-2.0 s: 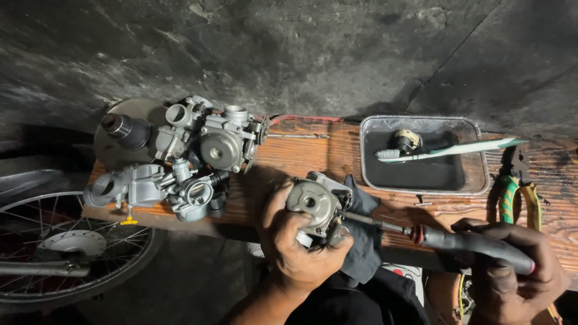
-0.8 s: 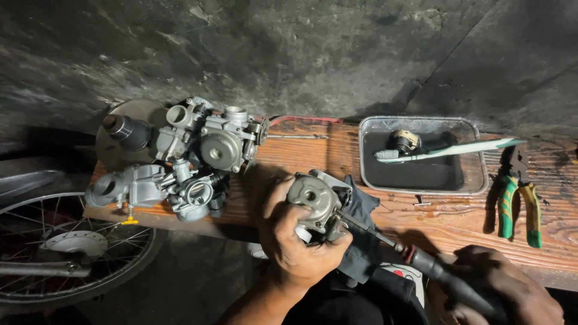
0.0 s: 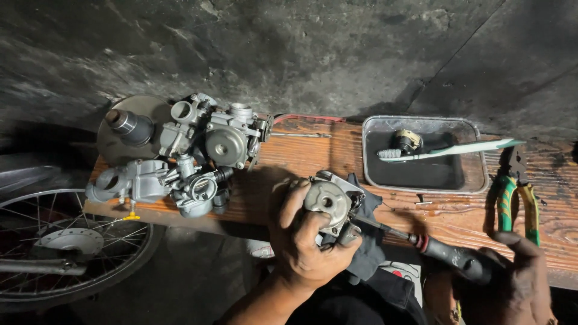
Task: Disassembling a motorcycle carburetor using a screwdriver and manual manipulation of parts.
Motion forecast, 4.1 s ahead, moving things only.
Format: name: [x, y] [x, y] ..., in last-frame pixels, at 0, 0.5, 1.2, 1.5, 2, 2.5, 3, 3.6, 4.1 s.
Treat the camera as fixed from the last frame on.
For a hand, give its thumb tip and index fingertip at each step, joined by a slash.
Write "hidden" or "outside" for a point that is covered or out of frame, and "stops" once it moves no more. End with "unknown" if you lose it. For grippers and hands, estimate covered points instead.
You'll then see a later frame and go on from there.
black and red screwdriver: [439, 250] [436, 240] [433, 235] [433, 232] stops
right hand: [477, 273]/[504, 236] [504, 261]/[496, 230] [501, 244]/[499, 219] [493, 256]/[503, 212] [497, 252]/[495, 216] [494, 255]/[495, 213] [491, 239]/[490, 210] [475, 248]/[494, 217] [486, 248]/[497, 222]

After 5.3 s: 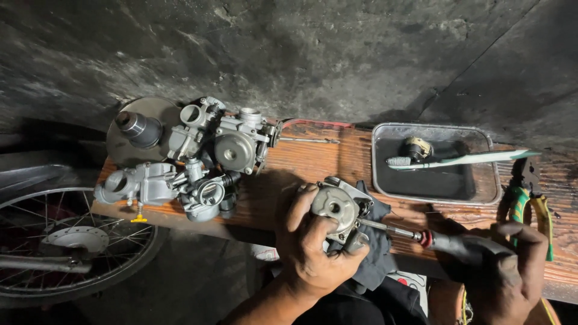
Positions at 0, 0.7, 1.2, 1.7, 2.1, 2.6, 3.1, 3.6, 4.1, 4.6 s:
right hand: [505, 259]/[504, 232] [488, 263]/[504, 230] [506, 261]/[503, 229] [506, 262]/[504, 236] [492, 261]/[508, 237] [492, 262]/[502, 235] [487, 263]/[505, 232] [490, 261]/[503, 235] [486, 262]/[506, 231] [492, 263]/[509, 233]

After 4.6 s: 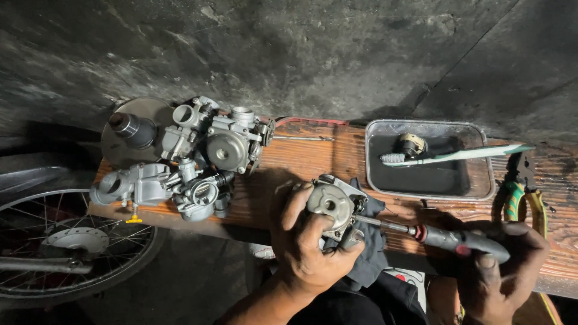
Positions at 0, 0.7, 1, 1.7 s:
silver carburetor with round bowl cover: [336, 209] [336, 208] [330, 206] [328, 176]
black and red screwdriver: [433, 237] [435, 241] [432, 238] [445, 226]
left hand: [350, 228]/[324, 217] [350, 230]/[320, 217] [346, 226]/[315, 212] [341, 186]/[315, 150]
right hand: [489, 260]/[506, 229] [489, 262]/[495, 232] [496, 240]/[464, 234] [505, 255]/[494, 229]

